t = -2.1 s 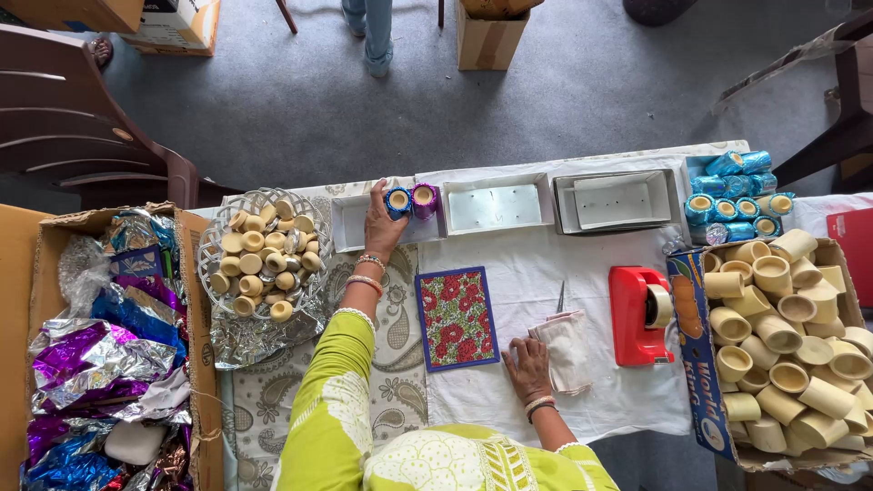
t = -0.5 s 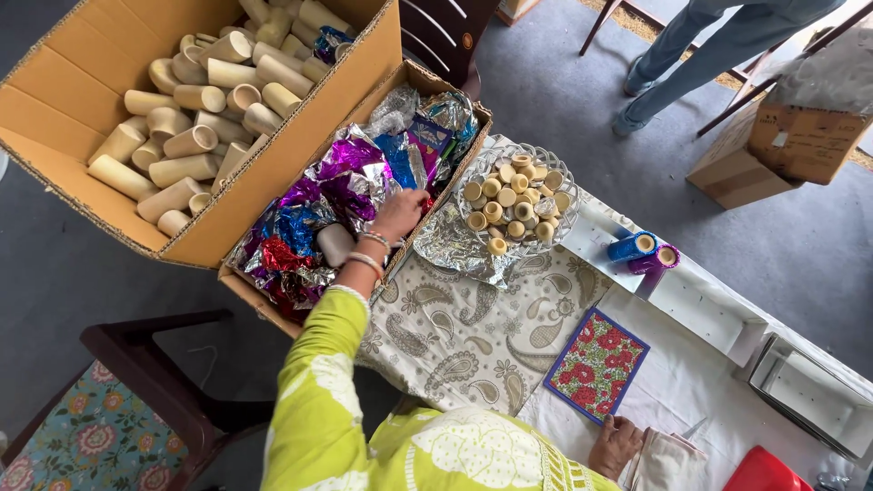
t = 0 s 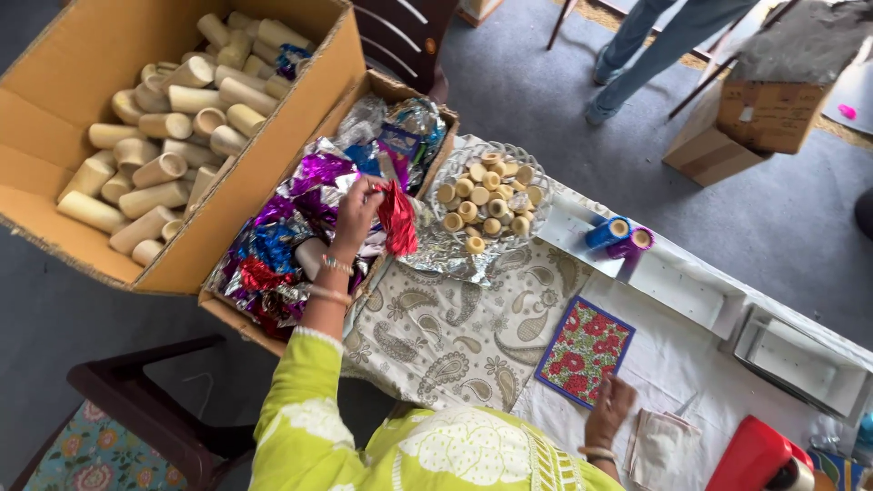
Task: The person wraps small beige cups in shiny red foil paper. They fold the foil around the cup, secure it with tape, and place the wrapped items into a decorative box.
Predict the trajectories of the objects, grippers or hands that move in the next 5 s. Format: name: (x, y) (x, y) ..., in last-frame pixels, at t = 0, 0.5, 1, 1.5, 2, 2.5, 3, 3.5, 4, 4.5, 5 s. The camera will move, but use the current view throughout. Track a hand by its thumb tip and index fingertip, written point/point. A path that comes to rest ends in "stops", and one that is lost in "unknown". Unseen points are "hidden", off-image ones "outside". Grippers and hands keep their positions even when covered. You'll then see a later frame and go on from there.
red foil sheet with silver back: (397, 218) (552, 326) (574, 313) (565, 314) (558, 307) (561, 309) (557, 312) stops
left hand: (386, 197)/(386, 189) (555, 309)/(560, 294) (551, 283)/(542, 280) (538, 310)/(538, 308) (524, 292)/(525, 293) (522, 292)/(521, 291) (517, 296)/(508, 294) (512, 318)/(512, 283) (509, 306)/(523, 300) (508, 322)/(535, 315) (507, 323)/(537, 314)
right hand: (605, 379)/(606, 377) (565, 325)/(583, 304) (598, 330)/(613, 319) (595, 331)/(615, 330) (576, 330)/(592, 336) (597, 337)/(611, 338) (599, 344)/(616, 339) (544, 330)/(555, 310) (547, 330)/(555, 314) (516, 333)/(522, 324) (521, 327)/(525, 319)

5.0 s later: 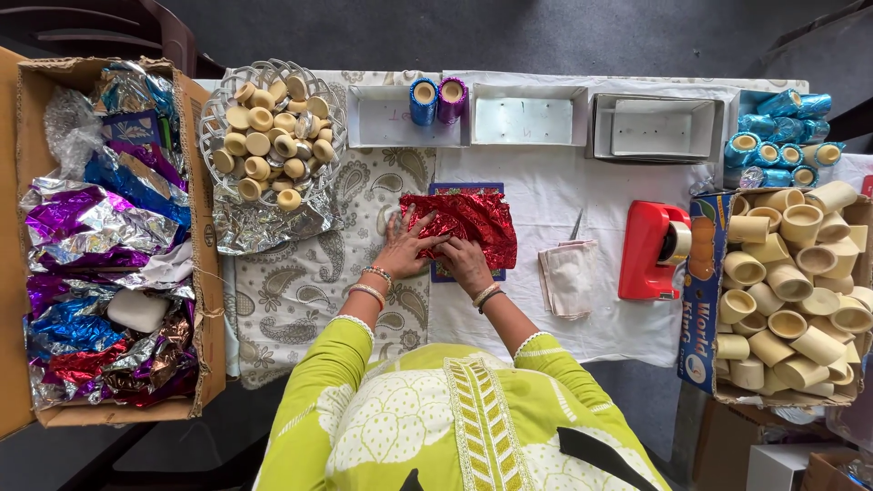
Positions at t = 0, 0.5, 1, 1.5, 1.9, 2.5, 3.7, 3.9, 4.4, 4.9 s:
left hand: (427, 261)/(448, 237) (432, 262)/(446, 238) (430, 260)/(447, 237) (426, 256)/(402, 235) (416, 252)/(403, 231) (432, 258)/(438, 253) (432, 282)/(433, 277) (437, 286)/(440, 257) (465, 246)/(454, 215) (466, 256)/(451, 209)
right hand: (438, 259)/(437, 250) (436, 266)/(443, 257) (447, 253)/(448, 248) (444, 255)/(441, 240) (443, 255)/(441, 239) (445, 260)/(441, 235) (442, 259)/(442, 234) (443, 261)/(443, 234) (504, 204)/(515, 201) (517, 198)/(519, 191)

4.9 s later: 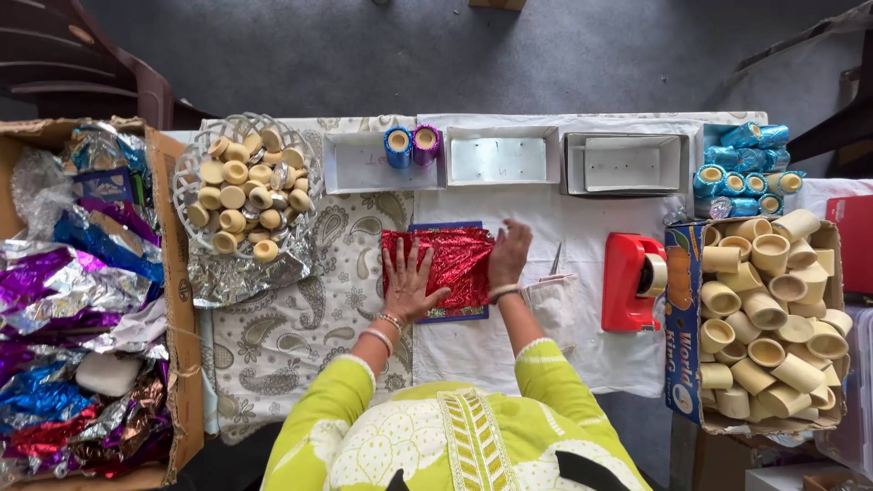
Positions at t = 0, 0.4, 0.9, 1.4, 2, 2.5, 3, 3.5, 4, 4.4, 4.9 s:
red foil sheet with silver back: (438, 267) (440, 260) (442, 265) (448, 246) (452, 268) (451, 278) (447, 274) (430, 294) (411, 336) (432, 342) (470, 313)
left hand: (450, 290)/(432, 245) (441, 271)/(427, 231) (405, 246)/(397, 217) (391, 230)/(392, 224) (405, 298)/(406, 294) (421, 232)/(419, 217) (414, 226)/(412, 223) (449, 293)/(448, 259) (439, 295)/(436, 250) (57, 330)/(47, 322) unknown
right hand: (496, 232)/(498, 225) (457, 257)/(473, 224) (477, 245)/(495, 216) (500, 222)/(499, 217) (501, 313)/(494, 304) (445, 276)/(446, 246) (441, 278)/(443, 245) (456, 265)/(453, 235) (451, 294)/(452, 256) (474, 300)/(472, 257) (487, 296)/(479, 258)

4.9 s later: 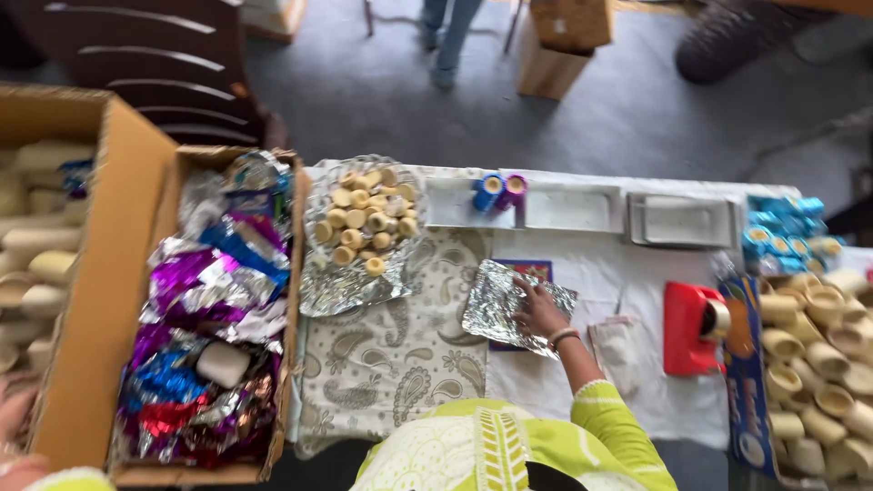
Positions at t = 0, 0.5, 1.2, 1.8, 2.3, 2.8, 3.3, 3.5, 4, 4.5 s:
red foil sheet with silver back: (517, 308) (544, 290) (544, 290) (544, 290) (544, 290) (544, 290) (544, 290) (544, 290) (544, 290) (520, 291)
tall beige cylindrical cup: hidden hidden (296, 277) (496, 290) (484, 276) (489, 286) (497, 289) (492, 284) (500, 299) (501, 299)
folded white cloth: (618, 352) (618, 352) (612, 310) (517, 281) (520, 293) (517, 259) (512, 314) (544, 300) (624, 330) (629, 329)
right hand: (519, 319)/(514, 281) (582, 324)/(588, 312) (612, 319)/(618, 317) (508, 296)/(505, 288) (526, 296)/(518, 284) (506, 276)/(504, 257) (506, 298)/(493, 294) (546, 308)/(545, 309) (591, 328)/(603, 312) (538, 303)/(540, 297)

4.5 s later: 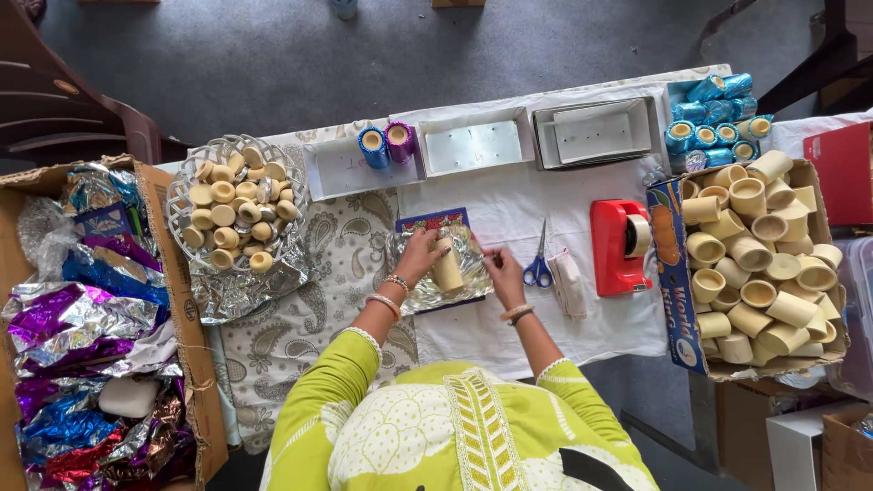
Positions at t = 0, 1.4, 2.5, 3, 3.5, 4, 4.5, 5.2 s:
red foil sheet with silver back: (439, 267) (447, 264) (456, 248) (450, 233) (449, 231) (446, 226) stops
tall beige cylindrical cup: (446, 265) (455, 255) (455, 252) (448, 242) (444, 242) stops
left hand: (446, 251)/(439, 240) (432, 245)/(433, 240) (434, 249)/(429, 246) (427, 247)/(421, 245) (431, 289)/(436, 271) (428, 256)/(432, 250) (429, 241)/(423, 234) (426, 247)/(420, 230)
right hand: (484, 260)/(485, 254) (457, 286)/(464, 256) (482, 237)/(501, 210) (484, 235)/(476, 220) (459, 257)/(448, 240) (455, 269)/(449, 247) (459, 244)/(453, 236) (461, 241)/(455, 233)

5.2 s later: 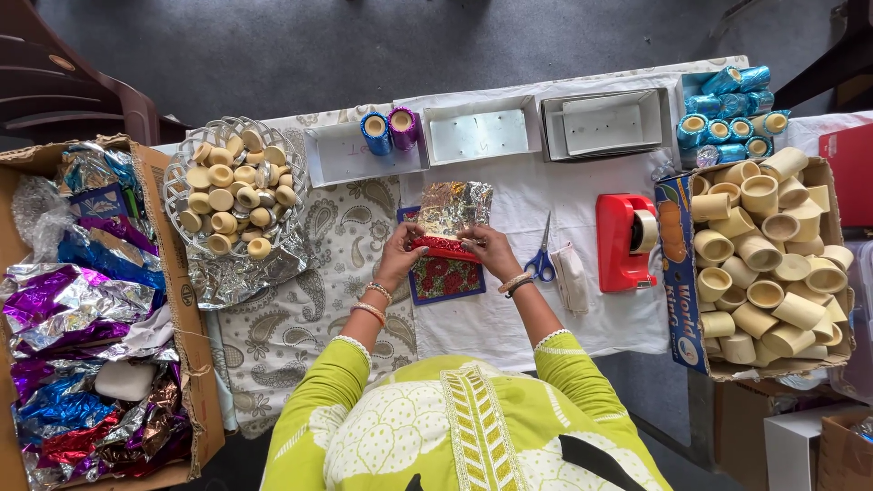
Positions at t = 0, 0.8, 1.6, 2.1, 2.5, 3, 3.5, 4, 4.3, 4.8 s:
left hand: (429, 249)/(423, 231) (424, 246)/(426, 240) (422, 237)/(421, 234) (420, 239)/(414, 242) (412, 234)/(407, 230) (441, 252)/(442, 234) (441, 259)/(429, 230) (437, 262)/(440, 240) (436, 259)/(437, 241) (439, 250)/(417, 229)
right hand: (464, 244)/(459, 235) (466, 238)/(474, 234) (473, 235)/(474, 235) (473, 235)/(479, 237) (470, 238)/(479, 238) (469, 239)/(479, 239) (470, 240)/(478, 237) (465, 208)/(468, 190) (449, 204)/(449, 184) (462, 228)/(459, 216)

